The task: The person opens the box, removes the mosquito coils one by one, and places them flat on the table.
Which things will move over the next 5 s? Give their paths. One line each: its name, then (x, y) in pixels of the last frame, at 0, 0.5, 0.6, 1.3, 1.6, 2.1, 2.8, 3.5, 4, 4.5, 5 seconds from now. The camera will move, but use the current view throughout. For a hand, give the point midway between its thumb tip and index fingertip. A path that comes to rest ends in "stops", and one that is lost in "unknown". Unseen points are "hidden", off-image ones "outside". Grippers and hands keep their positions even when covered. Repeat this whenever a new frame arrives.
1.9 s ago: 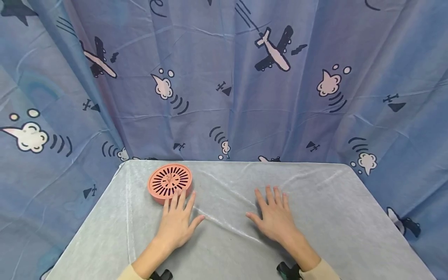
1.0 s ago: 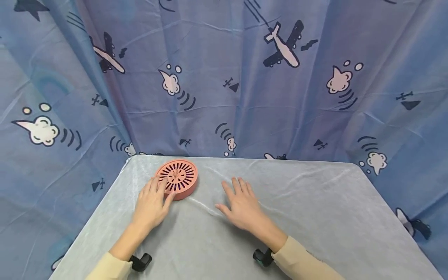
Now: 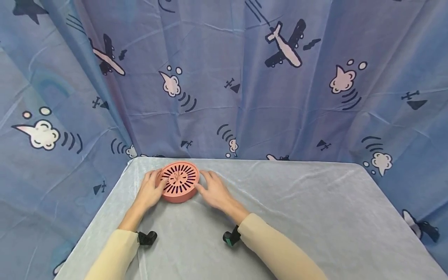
round pink box base: (179, 186) (178, 186) (178, 186) (184, 184) (191, 183) (205, 186) (229, 189) (243, 196) (245, 201) stops
pink slotted lid: (178, 178) (177, 178) (177, 178) (183, 176) (190, 175) (205, 177) (229, 181) (243, 189) (245, 194) stops
left hand: (172, 173) (172, 175) (172, 175) (178, 173) (184, 172) (197, 174) (220, 178) (234, 186) (237, 191) stops
right hand: (205, 176) (200, 176) (200, 176) (206, 176) (214, 175) (229, 176) (254, 180) (268, 189) (269, 195) (268, 197) (269, 187)

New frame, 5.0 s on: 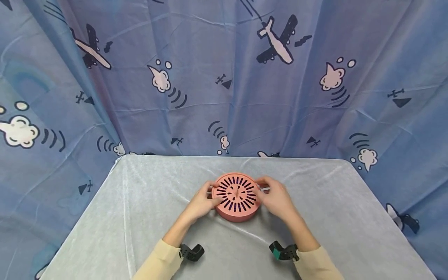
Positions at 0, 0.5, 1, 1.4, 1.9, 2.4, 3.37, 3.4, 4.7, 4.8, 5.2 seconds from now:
pink slotted lid: (237, 194) (235, 194) (235, 193) (236, 193) (235, 192) (242, 190) (270, 174) (271, 173) (274, 176) stops
right hand: (261, 184) (245, 187) (242, 186) (241, 186) (242, 185) (248, 183) (278, 166) (279, 166) (286, 167) (285, 166) (275, 165)

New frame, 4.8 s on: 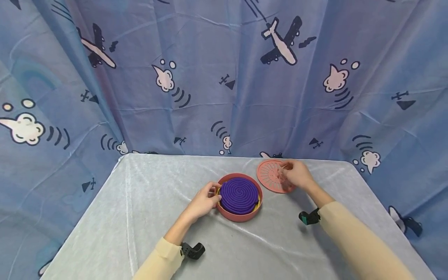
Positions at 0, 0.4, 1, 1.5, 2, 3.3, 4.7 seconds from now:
purple mosquito coil: (239, 194) (239, 194) (239, 194) (239, 194) (239, 193) (239, 196) (251, 189)
right hand: (288, 167) (277, 166) (255, 173) (241, 179) (239, 182) (240, 187) (263, 180)

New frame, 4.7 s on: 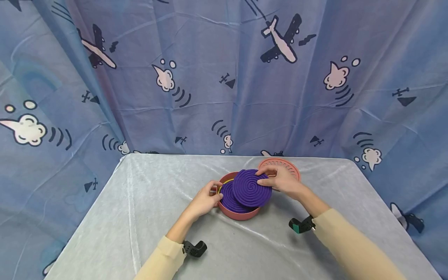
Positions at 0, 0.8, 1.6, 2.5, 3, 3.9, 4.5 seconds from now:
purple mosquito coil: (252, 187) (290, 186) (318, 191) stops
right hand: (264, 179) (303, 177) (333, 184) (341, 188) (312, 182) (272, 181) (254, 179)

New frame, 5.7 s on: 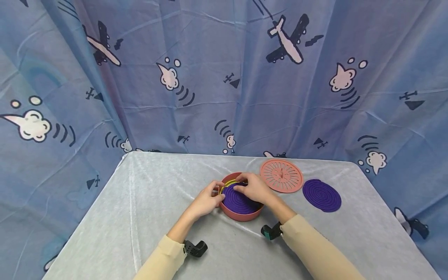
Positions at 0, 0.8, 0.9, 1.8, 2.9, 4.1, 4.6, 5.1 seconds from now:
purple mosquito coil: (242, 197) (243, 196) (243, 196) (247, 191) (298, 197) hidden (365, 221) (364, 222)
right hand: (242, 183) (248, 179) (248, 180) (259, 178) (310, 185) unknown

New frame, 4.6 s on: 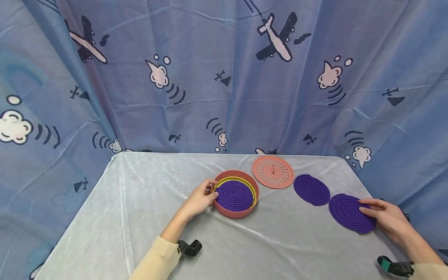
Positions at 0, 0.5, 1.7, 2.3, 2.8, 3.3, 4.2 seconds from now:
right hand: (363, 204) (363, 198) (277, 178) (251, 179) (239, 178) (235, 180) (242, 178)

